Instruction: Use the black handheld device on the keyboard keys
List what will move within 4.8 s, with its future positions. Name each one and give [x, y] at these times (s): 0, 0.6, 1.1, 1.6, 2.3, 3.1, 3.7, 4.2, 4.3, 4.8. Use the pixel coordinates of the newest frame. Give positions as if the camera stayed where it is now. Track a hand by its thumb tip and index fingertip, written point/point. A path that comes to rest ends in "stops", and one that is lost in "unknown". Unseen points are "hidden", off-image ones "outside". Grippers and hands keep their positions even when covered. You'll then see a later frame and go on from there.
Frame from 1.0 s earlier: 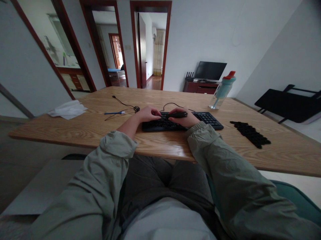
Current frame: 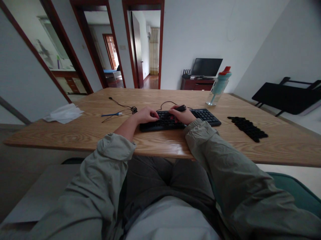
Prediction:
black handheld stick-shaped device: [180, 109] [179, 111] [178, 114] [171, 125] [166, 130] [168, 116] [167, 107] [165, 104] stops
right hand: [168, 111]/[169, 113] [168, 113]/[169, 114] [168, 116]/[169, 115] [165, 127]/[166, 123] [162, 129]/[163, 125] [161, 119]/[162, 119] [160, 113]/[163, 115] [159, 112]/[162, 114] [159, 111]/[162, 113] [155, 104]/[158, 109]

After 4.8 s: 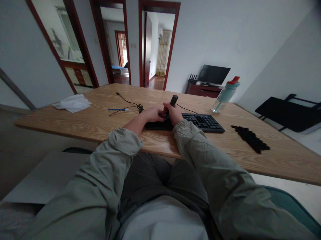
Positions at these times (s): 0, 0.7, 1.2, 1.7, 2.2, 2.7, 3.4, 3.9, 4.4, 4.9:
black handheld stick-shaped device: [172, 103] [171, 104] [180, 105] [183, 102] [184, 108] [181, 110] [180, 110] [179, 110] [178, 107] [179, 107]
left hand: [162, 121]/[163, 120] [159, 116]/[161, 113] [161, 115]/[162, 113] [160, 113]/[161, 112] [159, 116]/[161, 112] [162, 120]/[163, 114] [163, 121]/[163, 115] [163, 120]/[163, 115] [164, 120]/[163, 115] [165, 119]/[164, 113]
right hand: [164, 104]/[166, 109] [164, 102]/[164, 110] [174, 103]/[170, 107] [174, 95]/[172, 105] [171, 107]/[172, 112] [170, 111]/[171, 116] [170, 111]/[171, 116] [169, 111]/[171, 117] [168, 108]/[168, 112] [170, 107]/[169, 110]

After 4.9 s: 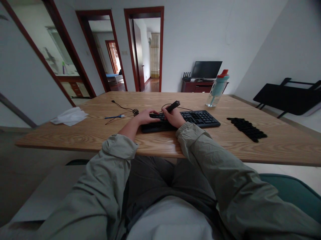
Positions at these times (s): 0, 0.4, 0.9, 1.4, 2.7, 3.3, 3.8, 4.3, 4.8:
black handheld stick-shaped device: [172, 107] [170, 108] [170, 110] [164, 121] [164, 115] [163, 109] stops
right hand: [162, 109]/[162, 112] [161, 110]/[162, 112] [161, 113]/[162, 116] [159, 123]/[162, 120] [157, 118]/[158, 119] [156, 115]/[157, 118] [156, 114]/[158, 118] stops

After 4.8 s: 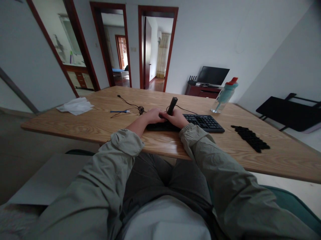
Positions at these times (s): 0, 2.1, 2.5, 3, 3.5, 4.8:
black handheld stick-shaped device: [171, 107] [185, 107] [187, 107] [185, 108] [186, 107] [186, 105]
left hand: [165, 121]/[165, 120] [158, 113]/[161, 113] [156, 111]/[160, 111] [169, 120]/[170, 114] [170, 116]/[170, 113] [170, 115]/[171, 112]
right hand: [162, 113]/[165, 117] [179, 104]/[178, 106] [180, 104]/[181, 108] [179, 104]/[181, 108] unknown

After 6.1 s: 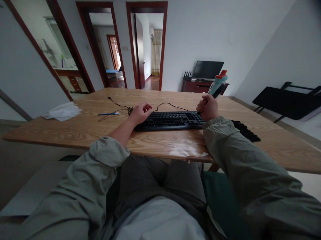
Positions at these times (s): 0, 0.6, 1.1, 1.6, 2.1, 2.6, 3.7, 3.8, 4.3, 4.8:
black handheld stick-shaped device: hidden [209, 98] [205, 99] [209, 96] [187, 103] [200, 106] [258, 115] [254, 95] [169, 109] [172, 108]
left hand: [151, 111]/[152, 109] [188, 110]/[184, 108] [186, 113]/[182, 110] [183, 109]/[179, 106] [174, 106]/[172, 102] [159, 105]/[158, 103] [143, 108]/[143, 108] [145, 109]/[144, 109] [152, 115]/[153, 114] [155, 116]/[156, 112]

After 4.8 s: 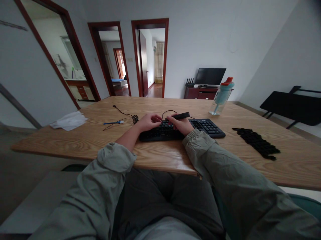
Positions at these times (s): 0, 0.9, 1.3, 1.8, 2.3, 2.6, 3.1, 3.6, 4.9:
black handheld stick-shaped device: [179, 117] [181, 115] [180, 115] [179, 117] [176, 122] [176, 121] [177, 121] [176, 122] [168, 132]
left hand: [161, 124]/[162, 120] [163, 126]/[164, 122] [163, 126]/[162, 123] [161, 126]/[160, 122] [150, 121]/[150, 120] stops
right hand: [167, 117]/[168, 119] [169, 114]/[170, 120] [169, 114]/[170, 121] [167, 117]/[168, 120] [164, 124]/[165, 124] [164, 124]/[165, 125] [164, 123]/[165, 125] [163, 124]/[165, 125] [159, 134]/[161, 132]

